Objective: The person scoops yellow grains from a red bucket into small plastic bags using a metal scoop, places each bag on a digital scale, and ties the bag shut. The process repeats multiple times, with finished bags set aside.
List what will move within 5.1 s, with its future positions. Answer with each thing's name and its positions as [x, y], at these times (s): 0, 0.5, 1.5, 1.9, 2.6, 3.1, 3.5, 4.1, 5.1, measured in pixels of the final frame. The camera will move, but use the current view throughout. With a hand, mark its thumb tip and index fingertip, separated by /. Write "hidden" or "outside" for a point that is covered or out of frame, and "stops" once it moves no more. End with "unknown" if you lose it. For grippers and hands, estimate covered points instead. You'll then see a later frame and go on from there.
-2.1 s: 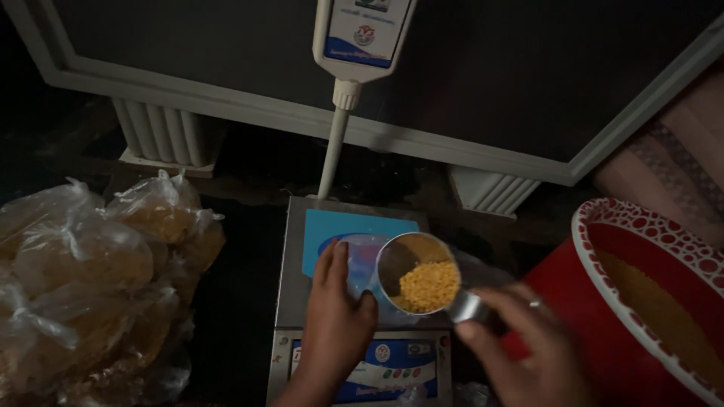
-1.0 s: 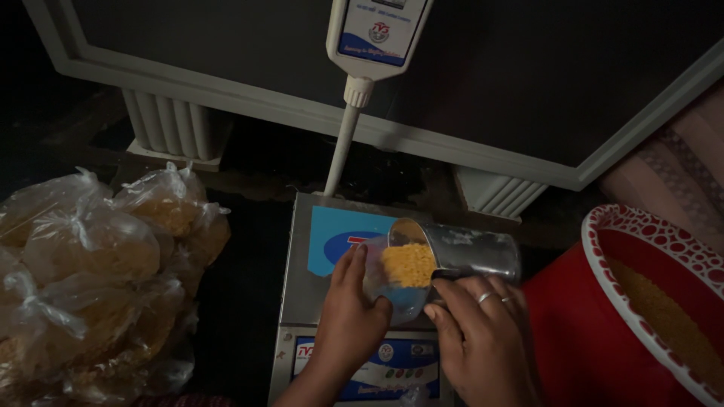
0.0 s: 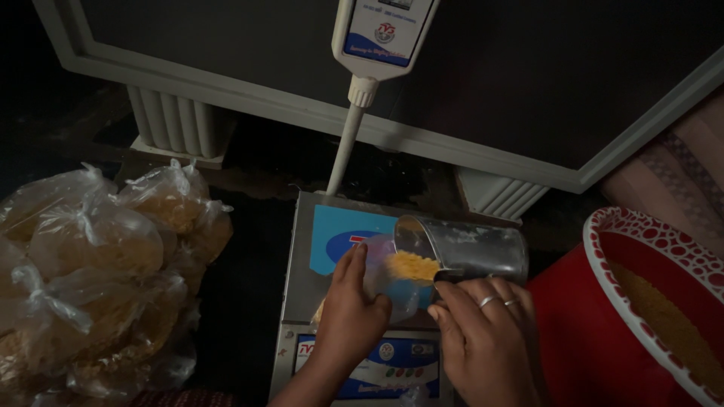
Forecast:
steel scoop cup with handle: [460, 251] [458, 250] hidden hidden [660, 332] stops
small clear plastic bag for yellow grains: [380, 288] [378, 288] [372, 285] [386, 292] [414, 378] [427, 364] [405, 286] [405, 321] [401, 370]
left hand: [378, 302]/[356, 241] [380, 299]/[358, 239] [379, 296]/[366, 237] [384, 303]/[387, 239] [400, 331]/[412, 308] [414, 316]/[408, 319] [401, 295]/[400, 299] [394, 289]/[396, 299] [360, 333]/[376, 301]
right hand: [434, 305]/[441, 286] [432, 319]/[430, 303] unknown

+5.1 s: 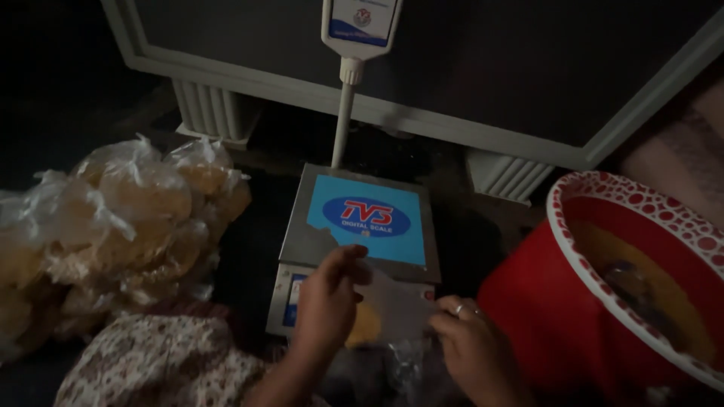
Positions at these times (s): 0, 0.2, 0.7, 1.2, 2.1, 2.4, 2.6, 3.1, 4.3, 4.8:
small clear plastic bag for yellow grains: [382, 311] [378, 308] [417, 327] [372, 347] [399, 330] [383, 340] [382, 355] [380, 344] [389, 339] [400, 371]
left hand: [347, 275]/[363, 252] [342, 276]/[355, 260] [368, 337]/[379, 319] [342, 275]/[359, 294] [405, 319]/[406, 316] [393, 309]/[389, 306] [394, 315]/[390, 311] [390, 313]/[393, 322] [379, 318]/[388, 329] [419, 342]/[417, 341]
right hand: [445, 327]/[430, 324] [437, 323]/[439, 315] [463, 294]/[458, 292] [444, 331]/[441, 331] [427, 320]/[419, 289] [404, 317]/[416, 298] [406, 320]/[412, 308] [408, 323]/[413, 316] [438, 320]/[430, 317] [431, 321]/[422, 334]

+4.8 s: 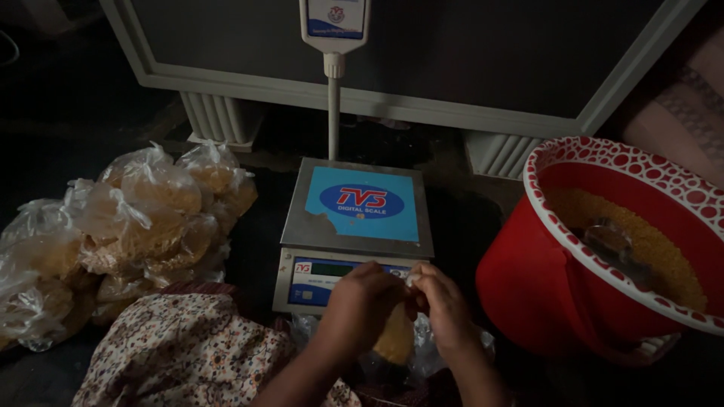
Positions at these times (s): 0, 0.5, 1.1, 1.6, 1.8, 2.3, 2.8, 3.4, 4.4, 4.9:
small clear plastic bag for yellow grains: [396, 328] [387, 324] [383, 321] [376, 307] [399, 307] [393, 300] [77, 252] [82, 335] stops
small clear plastic bag for yellow grains: hidden hidden hidden hidden hidden hidden hidden [431, 317] [404, 318] [389, 311]
left hand: [404, 292]/[403, 292] [394, 277]/[390, 278] [389, 283]/[387, 283] [379, 278]/[374, 280] [380, 286]/[386, 279] [383, 295]/[373, 289] [168, 232]/[125, 221] [350, 334]/[353, 316] [377, 344]/[377, 335] [392, 354]/[365, 301]
right hand: [418, 276]/[411, 289] [399, 284]/[402, 275] [398, 281]/[398, 270] [396, 278]/[393, 274] [429, 276]/[431, 276] [424, 284]/[420, 279] [435, 286]/[434, 284] [492, 320]/[490, 318] [418, 324]/[412, 320] [402, 320]/[398, 291]

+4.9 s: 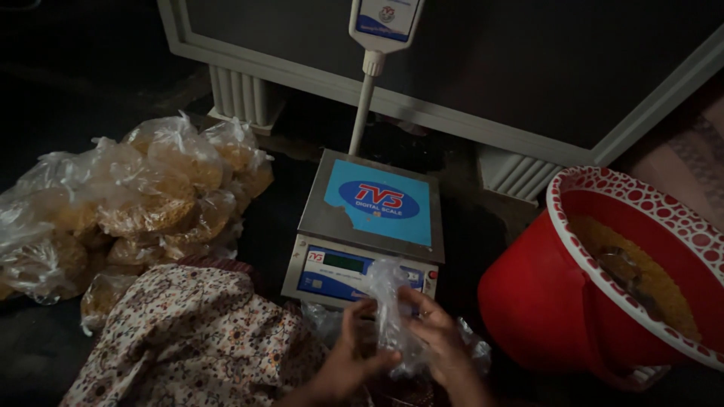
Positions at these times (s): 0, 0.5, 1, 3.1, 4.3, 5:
steel scoop cup with handle: [624, 276] [624, 276] [624, 276] [626, 269] [587, 299] [465, 230]
small clear plastic bag for yellow grains: [391, 311] [376, 308] [382, 288] [402, 250] [424, 238] [403, 244]
left hand: [397, 352]/[371, 299] [361, 320]/[361, 320] [343, 297]/[334, 293] [374, 257]/[369, 240] [409, 247]/[407, 205] [410, 258]/[410, 211]
right hand: [405, 321]/[401, 293] [415, 299]/[417, 276] [429, 311]/[421, 305] [626, 291]/[605, 287] [636, 337]/[644, 314] [456, 298]/[471, 272]

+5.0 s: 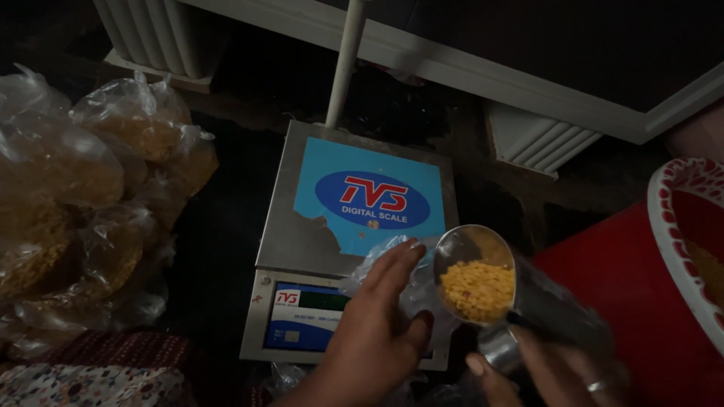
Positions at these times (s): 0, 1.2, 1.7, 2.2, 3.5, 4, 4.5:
small clear plastic bag for yellow grains: [407, 288] [406, 290] [409, 292] [413, 294] [418, 292] [427, 292] [426, 294]
left hand: [424, 328]/[420, 245] [429, 322]/[414, 244] [428, 318]/[413, 241] [428, 318]/[415, 238] [422, 316]/[413, 242] [420, 314]/[414, 240] [417, 306]/[410, 238]
right hand: [484, 367]/[504, 329] [468, 361]/[487, 326] [469, 362]/[489, 329] [468, 363]/[486, 333] unknown

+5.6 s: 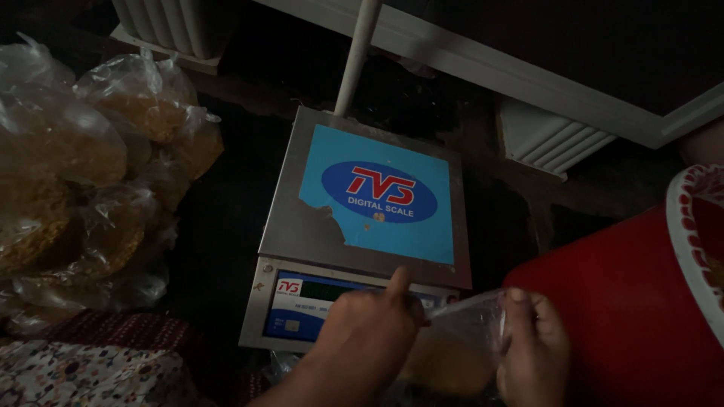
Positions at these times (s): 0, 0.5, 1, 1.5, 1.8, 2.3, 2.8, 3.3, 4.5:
small clear plastic bag for yellow grains: [452, 350] [451, 342] [433, 317] [437, 311] [429, 322] [443, 327] [437, 331] [441, 328] [451, 336]
left hand: [390, 351]/[403, 321] [405, 261]/[431, 314] [453, 308]/[450, 334] [440, 310]/[440, 301] [429, 298]/[426, 294] [440, 326]/[445, 311] [447, 308]/[455, 314] [440, 321]/[444, 307] [457, 326]/[462, 315]
right hand: [517, 290]/[505, 308] [528, 335]/[528, 346] [463, 341]/[457, 335] [441, 323]/[451, 276] [438, 315]/[462, 283] [456, 316]/[465, 295] [454, 314]/[450, 288] [464, 307]/[458, 296] [479, 304]/[471, 293]

